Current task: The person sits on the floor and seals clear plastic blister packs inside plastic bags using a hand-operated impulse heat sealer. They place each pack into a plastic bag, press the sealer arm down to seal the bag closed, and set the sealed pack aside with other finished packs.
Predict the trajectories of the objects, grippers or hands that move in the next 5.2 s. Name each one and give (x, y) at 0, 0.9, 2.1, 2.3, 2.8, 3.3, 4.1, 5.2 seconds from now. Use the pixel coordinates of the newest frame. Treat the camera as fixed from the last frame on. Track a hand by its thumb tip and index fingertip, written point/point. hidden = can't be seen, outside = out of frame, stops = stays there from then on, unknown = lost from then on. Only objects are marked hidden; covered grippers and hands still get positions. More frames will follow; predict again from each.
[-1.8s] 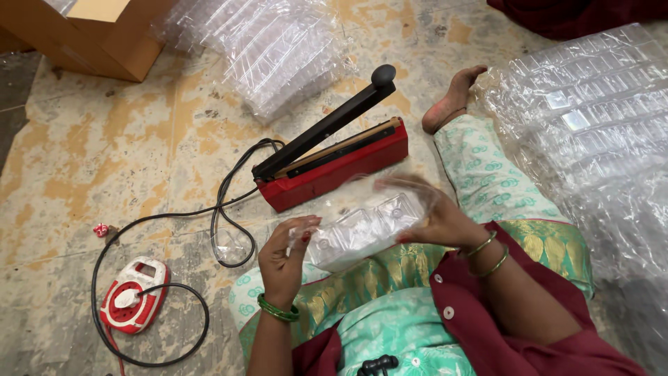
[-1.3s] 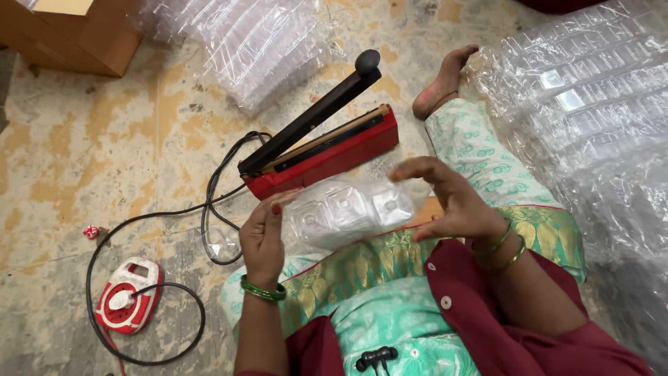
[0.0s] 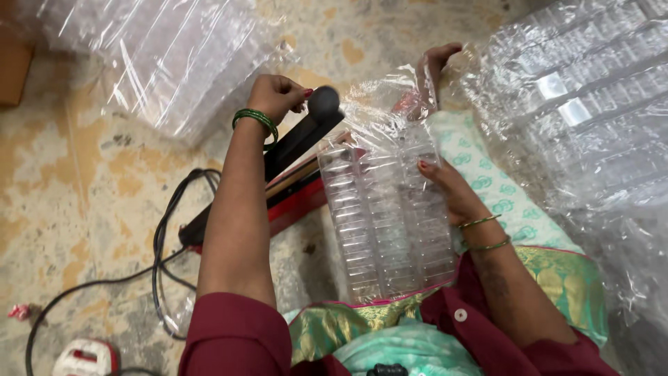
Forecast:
red heat sealer with black lever arm: (280, 186) (280, 186) (294, 183) (292, 183) (289, 182) (285, 181) (271, 196) (271, 196)
clear blister pack in plastic bag: (386, 214) (341, 229) (356, 236) (353, 236) (351, 236) (348, 223) (342, 207) (211, 48)
left hand: (308, 96)/(305, 102) (257, 156)/(256, 157) (275, 169)/(271, 174) (274, 169)/(270, 174) (272, 170)/(268, 175) (266, 158)/(255, 153) (356, 262)/(335, 235) (358, 234)/(354, 224)
right hand: (426, 166)/(418, 157) (378, 140)/(383, 139) (367, 104)/(369, 106) (364, 100)/(364, 110) (358, 98)/(358, 105) (344, 84)/(354, 86) (396, 233)/(401, 202) outside

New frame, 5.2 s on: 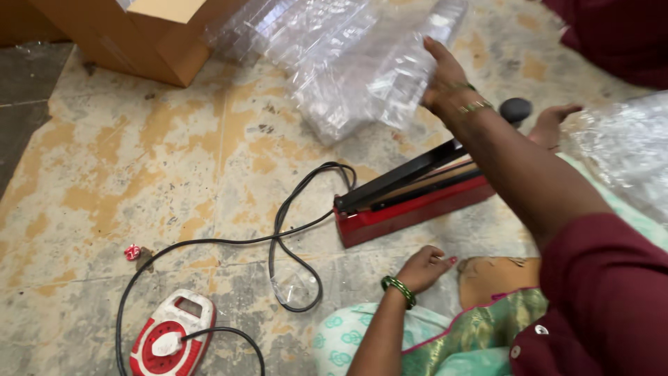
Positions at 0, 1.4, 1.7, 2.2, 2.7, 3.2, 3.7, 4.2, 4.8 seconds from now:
clear blister pack in plastic bag: (402, 68) (372, 93) stops
clear blister pack in plastic bag: hidden (633, 129) (633, 129) (631, 130) (558, 205) (500, 279) (437, 242) (524, 224) (432, 262)
left hand: (451, 260)/(440, 254) (388, 290)/(383, 283) (380, 291)/(377, 290) (390, 289)/(389, 286) (542, 262)/(494, 188) (463, 281)/(445, 285) (413, 223)/(387, 218) (501, 111)/(482, 108) (356, 177)/(353, 178)
right hand: (424, 31)/(407, 39) (597, 151)/(536, 173) (587, 164)/(548, 175) (609, 139)/(586, 152) outside (652, 239)/(621, 256) (470, 284)/(462, 241) (588, 226)/(571, 217) (472, 247)/(460, 249)

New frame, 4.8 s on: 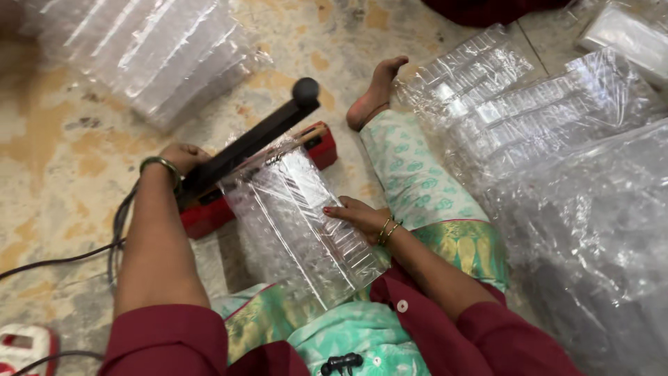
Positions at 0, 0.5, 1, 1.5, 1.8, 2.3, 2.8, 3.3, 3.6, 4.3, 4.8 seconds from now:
clear blister pack in plastic bag: (303, 228) (302, 228) (307, 229) (308, 235) (308, 235) (305, 237) (305, 236) (313, 221) (308, 204) (214, 87) (165, 39)
left hand: (216, 157)/(215, 158) (218, 154)/(215, 156) (225, 156)/(223, 158) (233, 166)/(229, 169) (233, 168)/(228, 170) (229, 169)/(225, 170) (231, 167)/(223, 169) (274, 211)/(240, 207) (294, 223)/(279, 208) (216, 214)/(243, 201) (277, 220)/(285, 208)
right hand: (327, 208)/(326, 210) (341, 184)/(336, 180) (303, 84)/(308, 89) (331, 112)/(319, 113) (331, 109)/(321, 112) (329, 113)/(321, 114) (321, 104)/(322, 103) (316, 78)/(338, 65) (335, 187)/(348, 168) (266, 101)/(254, 104) outside

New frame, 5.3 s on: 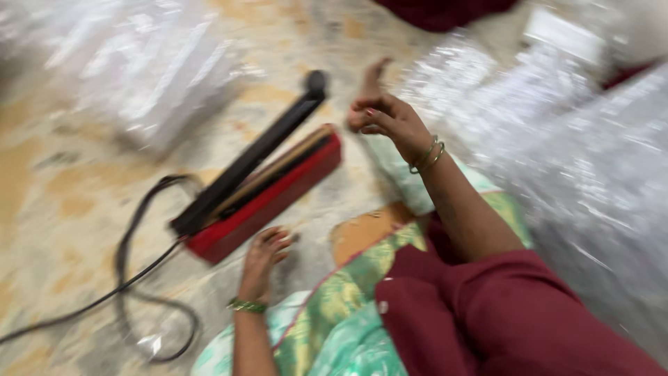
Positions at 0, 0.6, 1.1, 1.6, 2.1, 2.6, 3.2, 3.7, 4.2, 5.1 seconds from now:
clear blister pack in plastic bag: (444, 75) (444, 75) (437, 84) (416, 100) (380, 268) (404, 274) (362, 253) (400, 182) (381, 175) (329, 234)
left hand: (277, 243)/(277, 230) (270, 281)/(267, 271) (281, 272)/(277, 261) (329, 237)/(292, 203) (332, 283)/(323, 264) (312, 283)/(299, 294) (291, 261)/(273, 268) (303, 74)/(278, 67) (301, 86)/(292, 84) (218, 174)/(209, 181)
right hand: (373, 112)/(364, 105) (387, 130)/(400, 144) (412, 99)/(407, 105) (468, 22)/(464, 31) (396, 168)/(395, 179) (391, 238)/(384, 205) (373, 255)/(358, 193) (410, 180)/(384, 168) (398, 171)/(387, 172) (340, 205)/(331, 213)

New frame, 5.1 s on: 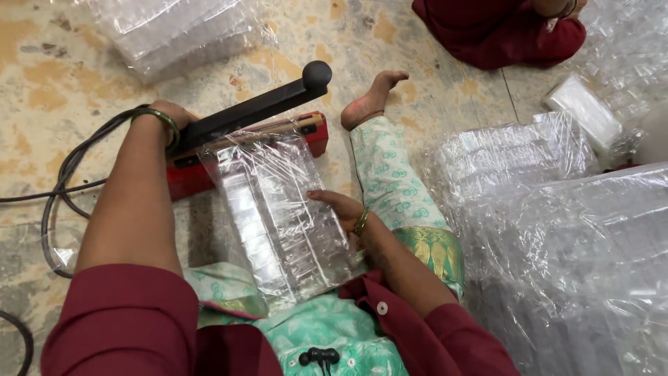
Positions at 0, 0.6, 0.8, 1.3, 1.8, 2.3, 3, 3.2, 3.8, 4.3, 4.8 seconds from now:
red heat sealer with black lever arm: (240, 136) (240, 136) (238, 133) (244, 149) (245, 150) (236, 145) (238, 139) (224, 135) stops
clear blister pack in plastic bag: (284, 217) (282, 216) (280, 214) (281, 219) (277, 214) (274, 213) (277, 215) (277, 215) (300, 207) outside (186, 26)
left hand: (206, 123)/(195, 128) (215, 128)/(212, 134) (217, 131)/(212, 135) (224, 134)/(214, 127) (226, 139)/(209, 130) (222, 139)/(203, 130) (207, 126)/(184, 106) (217, 177)/(181, 165) (270, 236)/(259, 207) (191, 169)/(217, 153) (260, 204)/(268, 179)
right hand: (311, 195)/(301, 200) (341, 66)/(365, 48) (298, 49)/(315, 61) (327, 92)/(331, 102) (336, 92)/(336, 101) (328, 85)/(333, 99) (320, 65)/(333, 76) (346, 93)/(341, 91) (340, 261)/(335, 226) (242, 19)/(241, 13) outside

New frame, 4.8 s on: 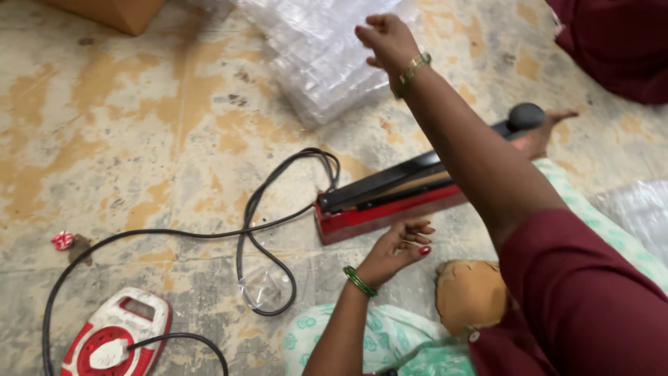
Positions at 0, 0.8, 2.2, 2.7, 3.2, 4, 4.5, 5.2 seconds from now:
clear blister pack in plastic bag: (635, 204) (635, 204) outside (457, 253) (474, 251) (443, 264) (423, 220) (468, 233)
left hand: (421, 253)/(424, 225) (412, 288)/(413, 269) outside (542, 284)/(508, 313) (540, 303)/(513, 338) (461, 281)/(455, 273) (616, 203)/(607, 198) (470, 98)/(462, 98)
right hand: (358, 27)/(367, 17) (603, 192)/(609, 185) outside outside outside (638, 314)/(632, 264) (445, 279)/(444, 247) (542, 242)/(534, 231)

